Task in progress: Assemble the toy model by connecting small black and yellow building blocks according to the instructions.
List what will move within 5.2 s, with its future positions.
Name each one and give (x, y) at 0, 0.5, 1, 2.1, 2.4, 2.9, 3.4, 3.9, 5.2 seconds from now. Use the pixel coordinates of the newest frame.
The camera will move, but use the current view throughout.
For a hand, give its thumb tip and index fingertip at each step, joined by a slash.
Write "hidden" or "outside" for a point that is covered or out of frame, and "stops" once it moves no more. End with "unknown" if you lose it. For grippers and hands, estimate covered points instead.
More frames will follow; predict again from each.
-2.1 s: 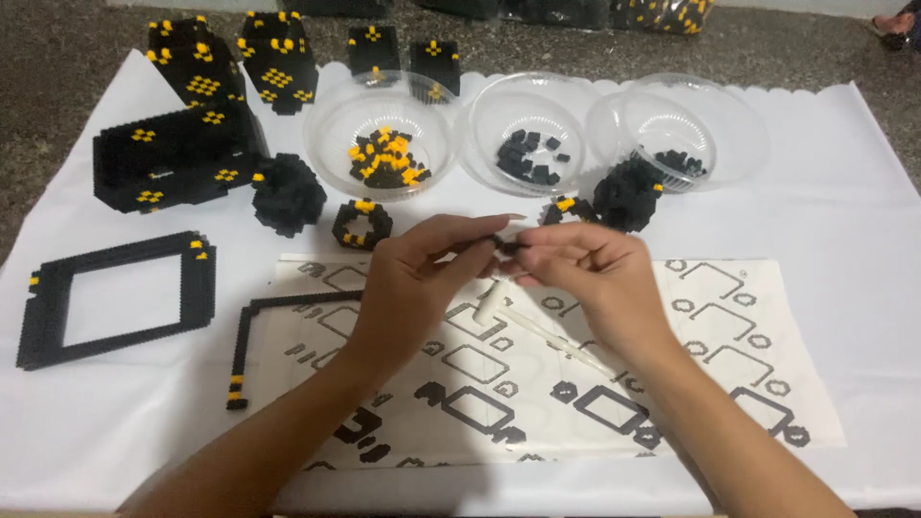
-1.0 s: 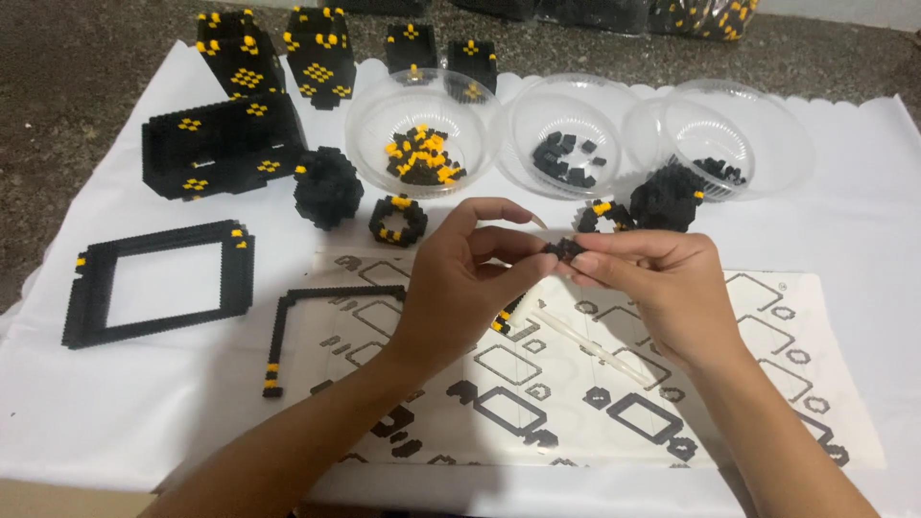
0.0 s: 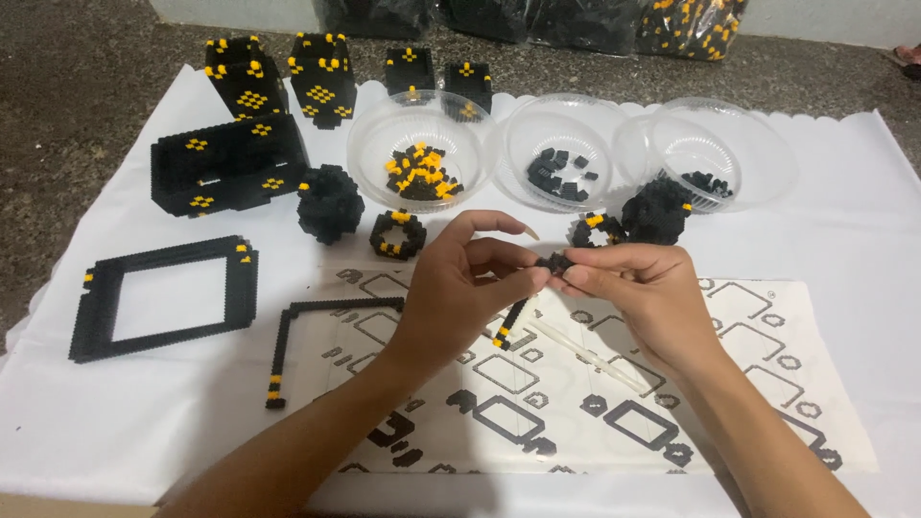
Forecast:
black L-shaped block strip with yellow bands: (524, 299) (508, 316) (492, 305) (517, 329) (540, 332) (541, 323) (543, 326) (543, 324) (557, 334)
small white plastic mallet: (573, 345) (573, 345) (548, 322) (458, 186) (505, 259) (528, 296) (514, 291) (502, 324) (549, 351)
left hand: (539, 283)/(522, 233) (526, 297)/(534, 258) (494, 299)/(506, 280) (463, 200)/(477, 189) (496, 270)/(515, 243) (486, 324)/(501, 281) (485, 323)/(476, 305) (470, 348)/(474, 318) (532, 385)/(523, 395)
right hand: (572, 276)/(569, 251) (565, 304)/(558, 239) (573, 348)/(556, 293) (508, 372)/(508, 359) (548, 340)/(548, 327) (562, 330)/(563, 329) (563, 327)/(558, 322) (559, 328)/(557, 324) (603, 347)/(608, 328)

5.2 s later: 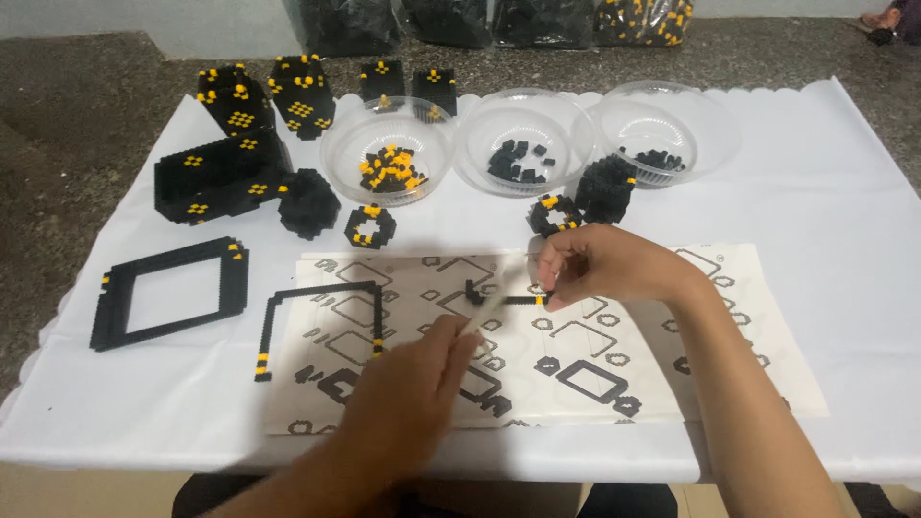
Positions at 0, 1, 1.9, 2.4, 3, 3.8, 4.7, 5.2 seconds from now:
small white plastic mallet: (485, 308) (464, 296) (419, 282) (445, 273) (473, 262) (334, 172) (237, 142) (243, 174)
left hand: (472, 338)/(472, 352) (454, 318)/(470, 365) (400, 289)/(396, 282) (480, 199)/(484, 181) (441, 284)/(458, 265) (319, 139)/(334, 128) (224, 146)/(254, 120) (211, 198)/(244, 158)
right hand: (548, 308)/(550, 290) (552, 308)/(557, 287) (549, 340)/(546, 312) (501, 268)/(490, 251) (483, 271)/(471, 260) (484, 281)/(476, 263) stops

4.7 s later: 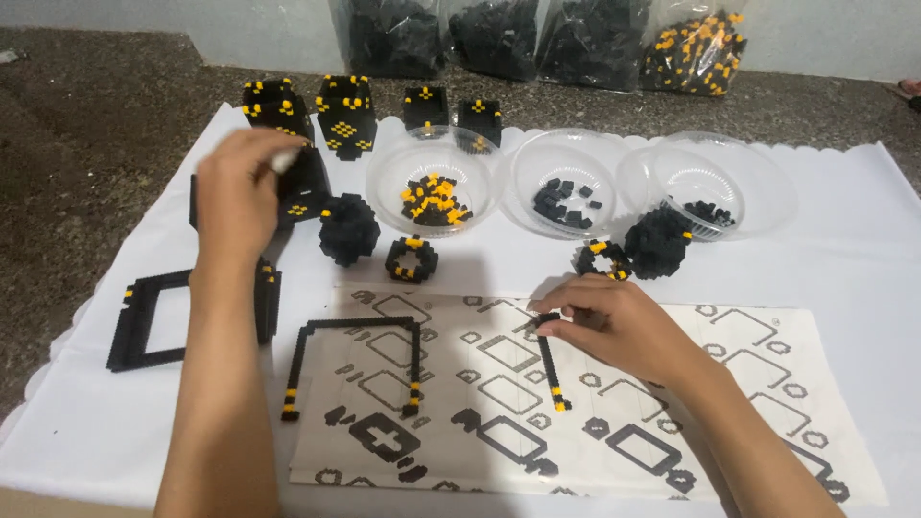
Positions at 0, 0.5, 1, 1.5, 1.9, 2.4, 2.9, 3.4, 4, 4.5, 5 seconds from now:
black L-shaped block strip with yellow bands: (548, 361) (547, 360) (550, 359) (550, 358) (540, 365) (521, 330) (514, 343) (517, 350) stops
small white plastic mallet: (282, 161) (284, 193) (295, 196) (304, 195) (296, 202) stops
large black block box with yellow diamonds: (288, 190) (260, 187) (259, 186) (280, 210) (270, 211) stops
stack of black rectangular block frames: (184, 318) (184, 318) (184, 318) (203, 337) (204, 341) (204, 341) (204, 341) (196, 337) (165, 335) (180, 325) (186, 321)
left hand: (269, 165)/(306, 142) (251, 219)/(287, 178) (298, 241)/(296, 202) (264, 195)/(282, 196) (455, 197)/(458, 199) (537, 337)/(540, 282) (196, 434)/(206, 356) (231, 397)/(239, 355) (195, 391)/(213, 361) (206, 367)/(232, 341) (228, 371)/(244, 330)
right hand: (536, 332)/(530, 313) (541, 332)/(529, 310) (543, 331)/(530, 311) (552, 323)/(532, 309) (555, 325)/(539, 309) (560, 312)/(545, 279) (560, 314)/(532, 309) (558, 317)/(532, 307) (563, 318)/(537, 304) (558, 318)/(534, 312) (557, 319)/(534, 314)

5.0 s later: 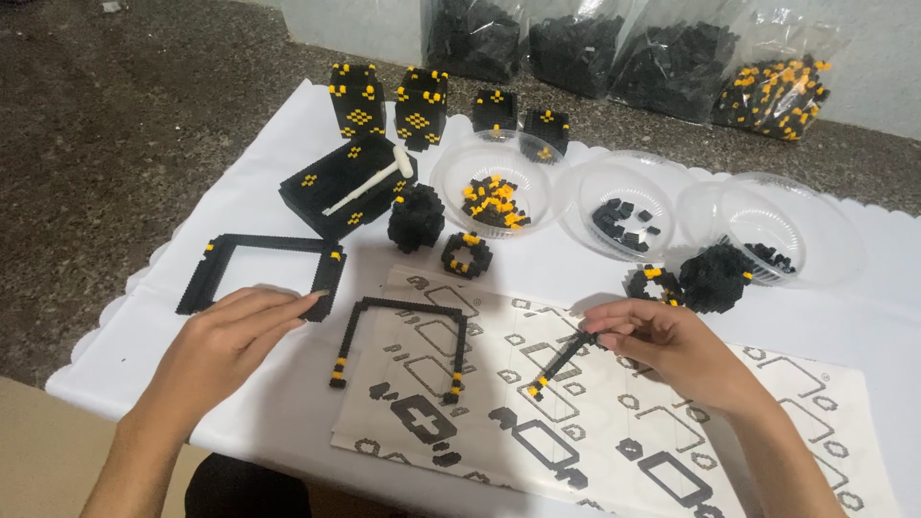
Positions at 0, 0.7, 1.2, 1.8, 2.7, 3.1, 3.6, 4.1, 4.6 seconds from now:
black L-shaped block strip with yellow bands: (558, 361) (568, 358) (599, 309) (591, 295) (611, 317) (597, 286) (597, 287) (610, 317) (613, 327)
left hand: (295, 330)/(316, 295) (531, 340)/(554, 300) (608, 321)/(613, 286) (589, 305)/(595, 279) (606, 344)/(606, 291) (600, 313)/(593, 254) (599, 319)/(593, 266) (609, 356)/(613, 305) (609, 365)/(620, 321)
right hand: (607, 337)/(583, 328) (615, 339)/(593, 312) (636, 321)/(627, 277) (627, 321)/(620, 281) (643, 306)/(643, 271) (606, 327)/(597, 288) (588, 343)/(581, 332) (656, 307)/(645, 292) (654, 306)/(642, 298)

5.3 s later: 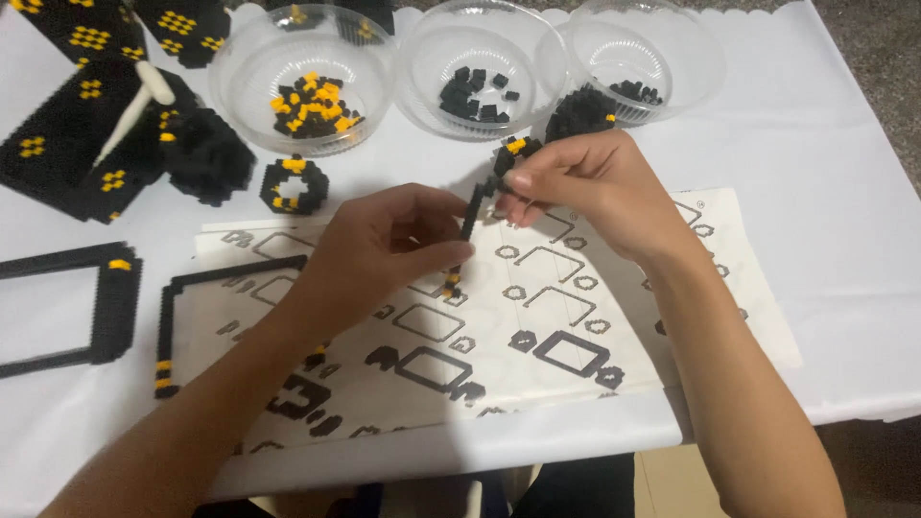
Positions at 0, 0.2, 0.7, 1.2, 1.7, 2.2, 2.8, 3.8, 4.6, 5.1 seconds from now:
black L-shaped block strip with yellow bands: (468, 227) (462, 252) (462, 253) (461, 259) (464, 261) (466, 253) (537, 69) (566, 44) (537, 65) outside
tiny black building block: hidden hidden hidden hidden hidden hidden hidden hidden (569, 44) (553, 75)
left hand: (460, 255)/(471, 214) (454, 234)/(464, 216) (464, 232)/(468, 224) (463, 233)/(467, 217) (467, 236)/(468, 230) (470, 227)/(469, 224) (534, 24)/(534, 34) (564, 57)/(551, 47) (520, 13)/outside outside
right hand: (512, 180)/(503, 191) (502, 196)/(495, 207) (503, 204)/(488, 181) (499, 206)/(487, 180) (505, 207)/(489, 178) (510, 189)/(501, 169) (726, 30)/(733, 14) (674, 71)/(657, 48) (576, 56)/(568, 13) (561, 91)/(561, 47)

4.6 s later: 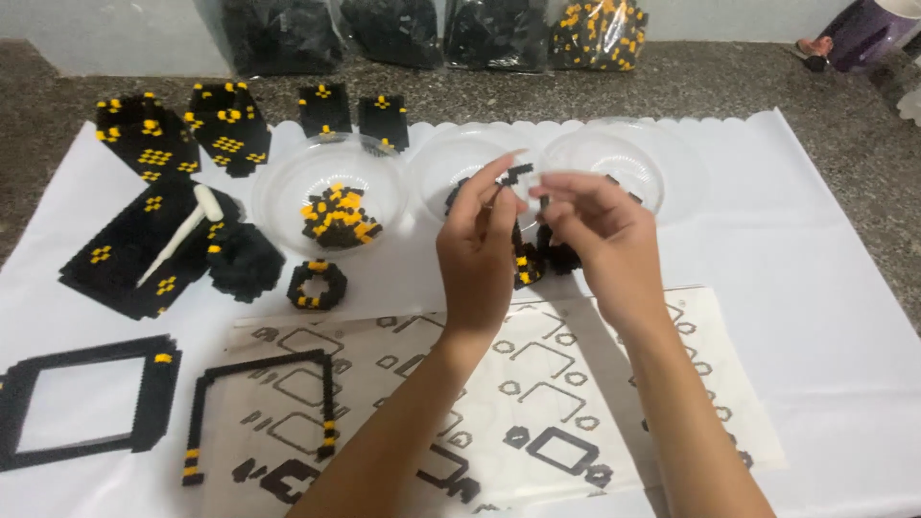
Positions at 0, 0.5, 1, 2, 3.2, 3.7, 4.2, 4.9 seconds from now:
black L-shaped block strip with yellow bands: (517, 223) (495, 208) (445, 324) (456, 284) (458, 282) (458, 284) (459, 284) (412, 398)
tiny black building block: (544, 203) (533, 221) (522, 257) (492, 290) (491, 290) (490, 290) (491, 288) hidden
left hand: (501, 190)/(506, 162) (494, 194)/(506, 158) (469, 291)/(479, 267) (467, 299)/(475, 271) (470, 298)/(476, 272) (466, 300)/(475, 274) (465, 299)/(475, 276) (312, 278)/(314, 275)
right hand: (550, 212)/(542, 179) (540, 236)/(540, 198) (533, 268)/(527, 245) (505, 301)/(490, 257) (504, 299)/(496, 258) (504, 299)/(494, 256) (509, 303)/(492, 262) (466, 362)/(442, 341)

